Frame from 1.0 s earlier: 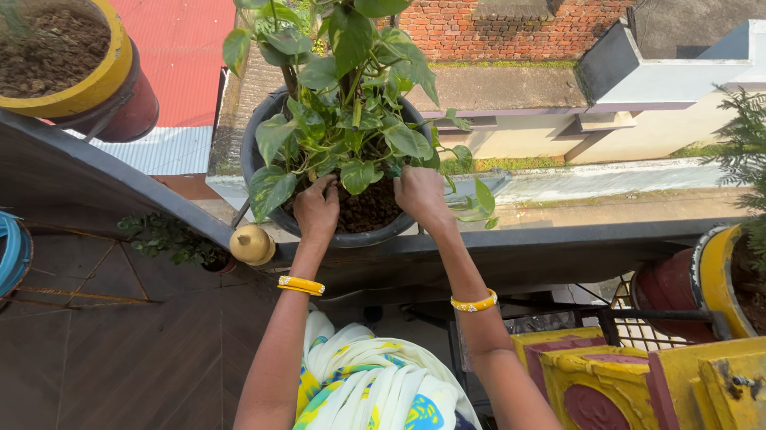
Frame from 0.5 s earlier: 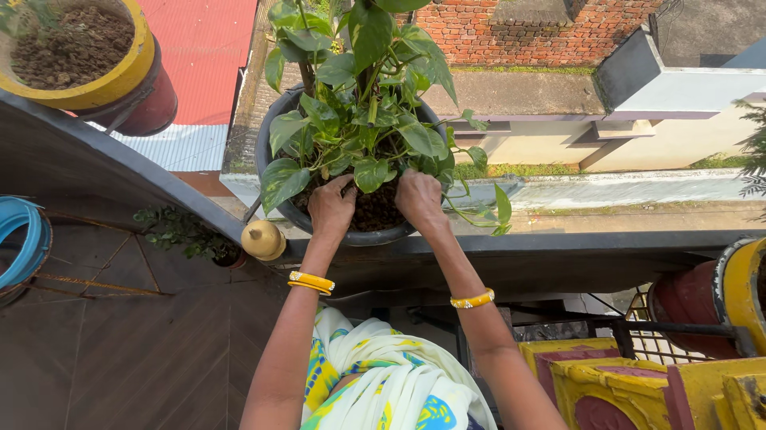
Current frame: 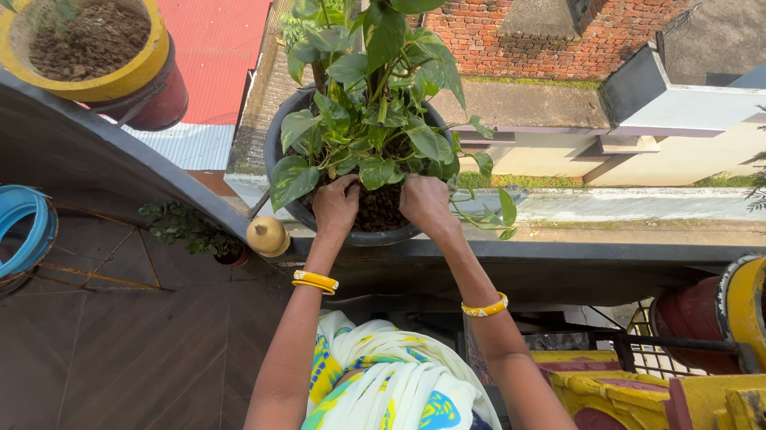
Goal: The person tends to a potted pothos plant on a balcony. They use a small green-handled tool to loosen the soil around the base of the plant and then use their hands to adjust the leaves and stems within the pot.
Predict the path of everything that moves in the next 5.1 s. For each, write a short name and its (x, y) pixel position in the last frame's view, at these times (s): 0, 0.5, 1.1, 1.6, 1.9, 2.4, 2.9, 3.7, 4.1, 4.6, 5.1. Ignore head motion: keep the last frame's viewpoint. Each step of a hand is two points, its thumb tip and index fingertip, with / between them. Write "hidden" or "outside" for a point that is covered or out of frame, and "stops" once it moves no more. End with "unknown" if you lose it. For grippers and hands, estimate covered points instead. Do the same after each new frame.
green-handled screwdriver: hidden (434, 196) (434, 204) (427, 213) (431, 210) (429, 199) (418, 203) (419, 206) (411, 200) (430, 211) (417, 210)
left hand: (357, 184)/(356, 175) (354, 178)/(352, 170) (355, 176)/(353, 167) (356, 175)/(354, 168) (356, 174)/(355, 166) (358, 181)/(357, 172) (353, 184)/(352, 180) (363, 204)/(364, 201) (375, 206)/(366, 201) (371, 201)/(371, 193) (371, 197)/(370, 192)
right hand: (409, 182)/(414, 185) (442, 210)/(456, 214) (434, 213)/(448, 213) (434, 225)/(448, 226) (441, 221)/(455, 220) (432, 193)/(437, 186) (423, 195)/(433, 198) (424, 197)/(433, 199) (417, 196)/(426, 201) (429, 202)/(436, 207) (431, 208)/(439, 212)

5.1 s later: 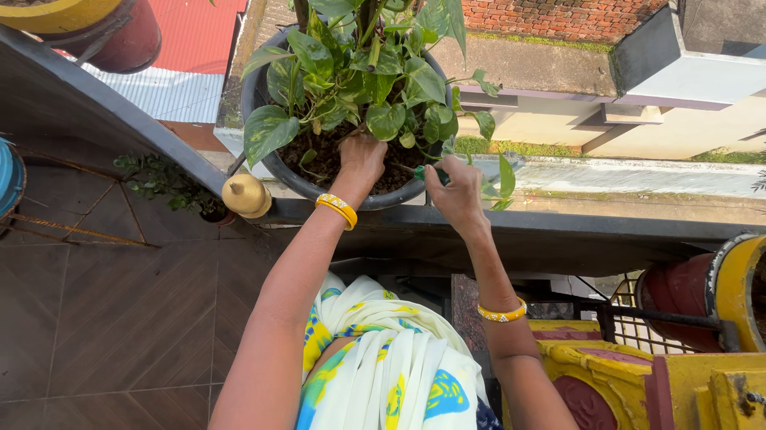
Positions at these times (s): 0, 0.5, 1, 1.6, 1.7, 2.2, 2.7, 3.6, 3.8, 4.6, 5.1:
green-handled screwdriver: (420, 172) (431, 185) (407, 191) (407, 184) (404, 195) (297, 272) (237, 310) (476, 239) (476, 192) (484, 158) (484, 162)
left hand: (371, 159)/(371, 154) (359, 162)/(358, 151) (339, 173)/(343, 164) (336, 166)/(342, 154) (332, 165)/(337, 152) (290, 267)/(281, 248) (242, 298)/(242, 289) (381, 223)/(388, 203) (408, 187)/(416, 174) (419, 179)/(428, 147) (414, 179)/(425, 155)
right hand: (435, 171)/(443, 176) (441, 179)/(449, 184) (417, 181)/(424, 185) (413, 179)/(419, 182) (414, 183)/(421, 184) (317, 270)/(317, 261) (257, 340)/(250, 323) (480, 254)/(491, 246) (480, 199)/(489, 199) (481, 152)/(496, 152) (485, 143)/(477, 147)

